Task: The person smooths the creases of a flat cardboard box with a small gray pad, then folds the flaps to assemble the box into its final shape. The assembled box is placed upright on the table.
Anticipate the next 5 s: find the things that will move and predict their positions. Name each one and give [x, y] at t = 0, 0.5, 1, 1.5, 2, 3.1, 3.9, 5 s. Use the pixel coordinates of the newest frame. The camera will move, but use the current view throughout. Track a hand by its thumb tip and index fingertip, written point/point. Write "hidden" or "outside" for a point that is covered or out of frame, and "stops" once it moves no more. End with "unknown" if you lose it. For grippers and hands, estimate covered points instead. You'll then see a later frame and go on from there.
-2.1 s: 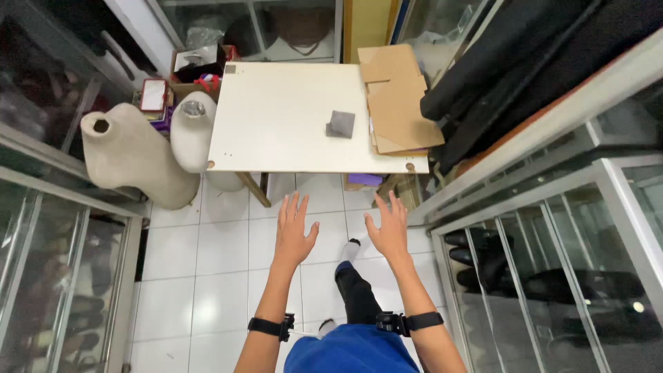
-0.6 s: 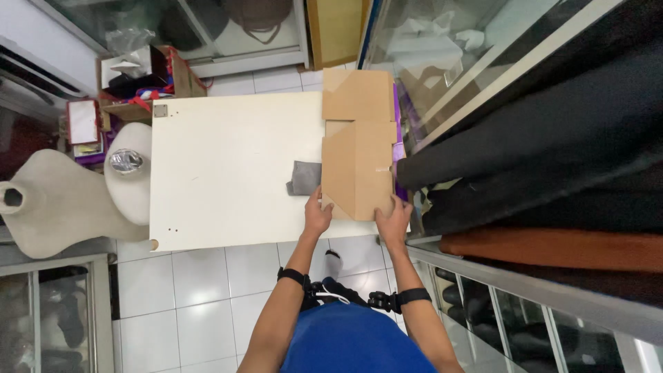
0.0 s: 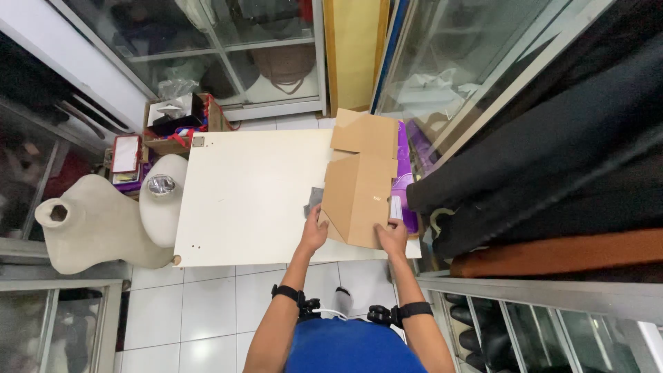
flat brown cardboard box: [360, 176] [361, 154] [275, 124] [231, 167] [237, 164] [247, 165] [253, 162] [253, 165]
small gray pad: [314, 200] [314, 200] [314, 200] [314, 200] [314, 200] [314, 200] [314, 200] [282, 161]
left hand: [327, 221]/[323, 203] [322, 203]/[321, 186] [232, 188]/[229, 172] [189, 225]/[185, 211] [208, 224]/[197, 206] [232, 209]/[226, 182] [238, 209]/[232, 182] [246, 171]/[240, 156]
right hand: [375, 224]/[388, 221] [363, 207]/[385, 203] [292, 186]/[308, 175] [241, 221]/[252, 207] [268, 227]/[280, 215] [260, 183]/[263, 161] [256, 205]/[261, 201] [278, 164]/[284, 156]

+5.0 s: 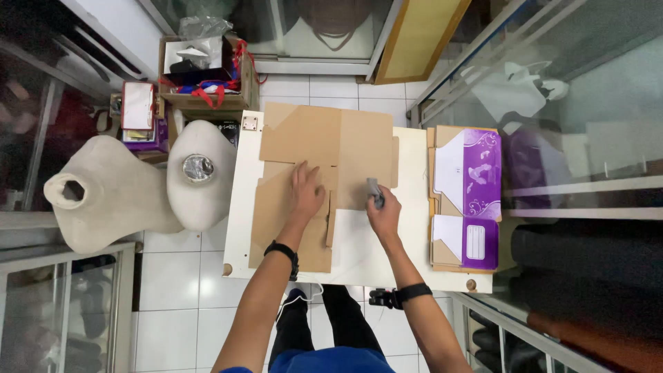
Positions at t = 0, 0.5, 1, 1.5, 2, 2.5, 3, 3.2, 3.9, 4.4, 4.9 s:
flat brown cardboard box: [321, 174] [321, 174] [321, 174] [321, 174] [321, 174] [321, 174] [321, 174] [321, 174] [321, 174] [321, 174] [328, 189]
small gray pad: [375, 192] [337, 181] [342, 145] [341, 151] [344, 174] [344, 164] [377, 180] [387, 175] [386, 150] [383, 137] [389, 165]
left hand: [321, 189]/[315, 169] [328, 168]/[315, 142] [328, 191]/[314, 142] [327, 192]/[316, 143] [328, 172]/[322, 146] [325, 165]/[324, 146] [333, 168]/[332, 148] [333, 166]/[330, 147] [335, 168]/[332, 147] [337, 169]/[333, 147] [340, 185]/[339, 162]
right hand: [372, 196]/[377, 185] [332, 192]/[336, 170] [337, 144]/[342, 125] [337, 153]/[343, 132] [337, 189]/[344, 169] [343, 172]/[344, 148] [371, 190]/[379, 166] [382, 182]/[392, 159] [378, 152]/[392, 135] [376, 145]/[386, 125] [379, 168]/[393, 149]

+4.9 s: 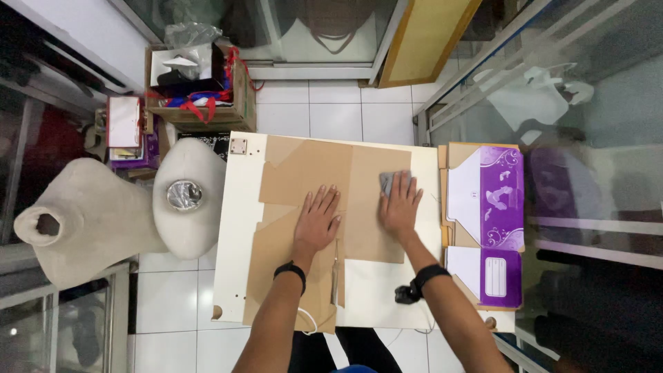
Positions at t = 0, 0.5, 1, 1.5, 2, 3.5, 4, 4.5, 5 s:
small gray pad: [394, 184] [358, 156] [355, 201] [335, 192] [340, 181] [312, 158] [343, 167] [342, 167] [292, 185]
left hand: [339, 216]/[336, 190] [337, 214]/[337, 190] [338, 214]/[332, 189] [338, 216]/[319, 188] [356, 203]/[355, 177] [330, 172]/[330, 151] [341, 200]/[352, 176] [361, 184]/[352, 153] [311, 202]/[306, 173]
right hand: [383, 194]/[398, 172] [347, 170]/[352, 146] [356, 216]/[352, 192] [362, 198]/[364, 180] [359, 207]/[359, 183] [356, 205]/[358, 184] [358, 205]/[360, 184] [365, 208]/[365, 181] [364, 209]/[360, 185]

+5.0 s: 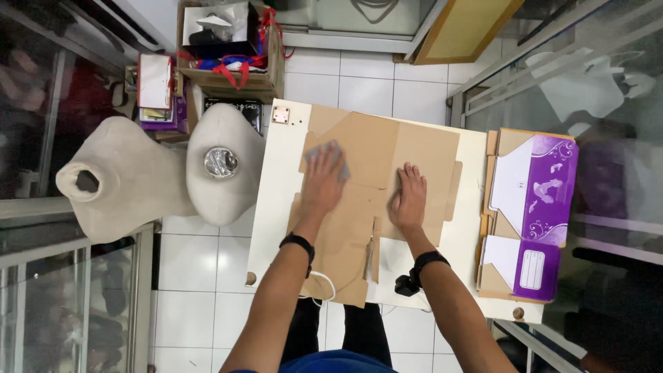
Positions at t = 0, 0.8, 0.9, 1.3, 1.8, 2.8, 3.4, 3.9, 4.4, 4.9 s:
flat brown cardboard box: [365, 193] [364, 192] [363, 195] [378, 187] stops
small gray pad: [327, 163] [346, 193] [330, 204] [329, 211] [362, 189] [337, 197] [336, 196] [349, 191] [375, 229] [381, 211]
left hand: [345, 182]/[343, 152] [363, 211]/[365, 184] [348, 226]/[348, 197] [348, 229]/[346, 199] [381, 209]/[382, 180] [388, 190]/[386, 177] [386, 186]/[379, 186] [357, 189]/[354, 170] [389, 243]/[385, 208] [399, 227]/[397, 197]
right hand: [401, 195]/[400, 169] [403, 197]/[401, 170] [403, 196]/[400, 170] [390, 225]/[395, 204] [401, 222]/[399, 204] [406, 217]/[411, 197] stops

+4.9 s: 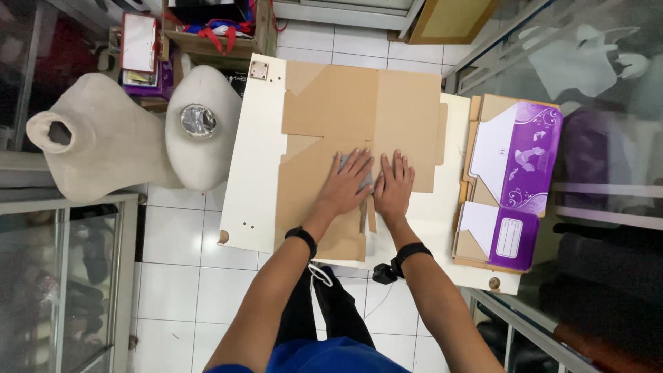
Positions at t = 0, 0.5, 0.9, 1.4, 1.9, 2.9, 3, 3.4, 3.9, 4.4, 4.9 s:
flat brown cardboard box: [350, 147] [350, 147] [350, 147] [350, 147] [361, 123] [364, 134] stops
small gray pad: [354, 172] [348, 163] [275, 167] [314, 169] [323, 155] [363, 147] [345, 150] [307, 159] [307, 193] [362, 154] [291, 190]
left hand: [372, 188]/[371, 158] [370, 186]/[373, 160] [301, 176]/[286, 150] [336, 184]/[332, 158] [344, 173]/[339, 148] [375, 170]/[377, 144] [359, 169]/[360, 142] [324, 178]/[322, 151] [322, 212]/[318, 184] [372, 175]/[378, 150] [310, 210]/[311, 184]
right hand: [381, 173]/[384, 155] [383, 174]/[383, 153] [383, 173]/[383, 153] [369, 181]/[375, 153] [387, 147]/[391, 125] [374, 182]/[380, 165] [373, 182]/[383, 159] [371, 184]/[382, 161] stops

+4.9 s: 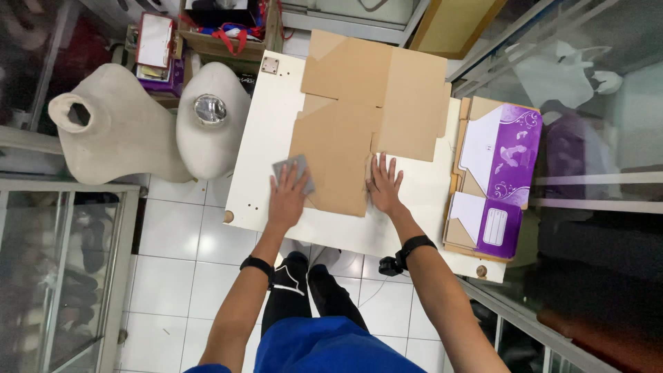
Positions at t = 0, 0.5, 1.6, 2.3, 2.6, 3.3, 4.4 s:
flat brown cardboard box: [363, 110] [363, 110] [363, 110] [335, 138] [335, 148] [380, 142] [383, 146]
small gray pad: [293, 175] [346, 199] [348, 157] [294, 194] [304, 198] [351, 181] [350, 215]
left hand: [310, 195]/[312, 171] [357, 219]/[363, 196] [357, 175]/[359, 145] [307, 214]/[292, 179] [317, 219]/[302, 186] [346, 176]/[352, 159] [348, 208]/[356, 198]
right hand: [366, 177]/[375, 155] [366, 183]/[374, 157] [363, 175]/[375, 153] [343, 204]/[357, 178] [338, 220]/[355, 197] [418, 214]/[424, 193] [347, 230]/[364, 207]

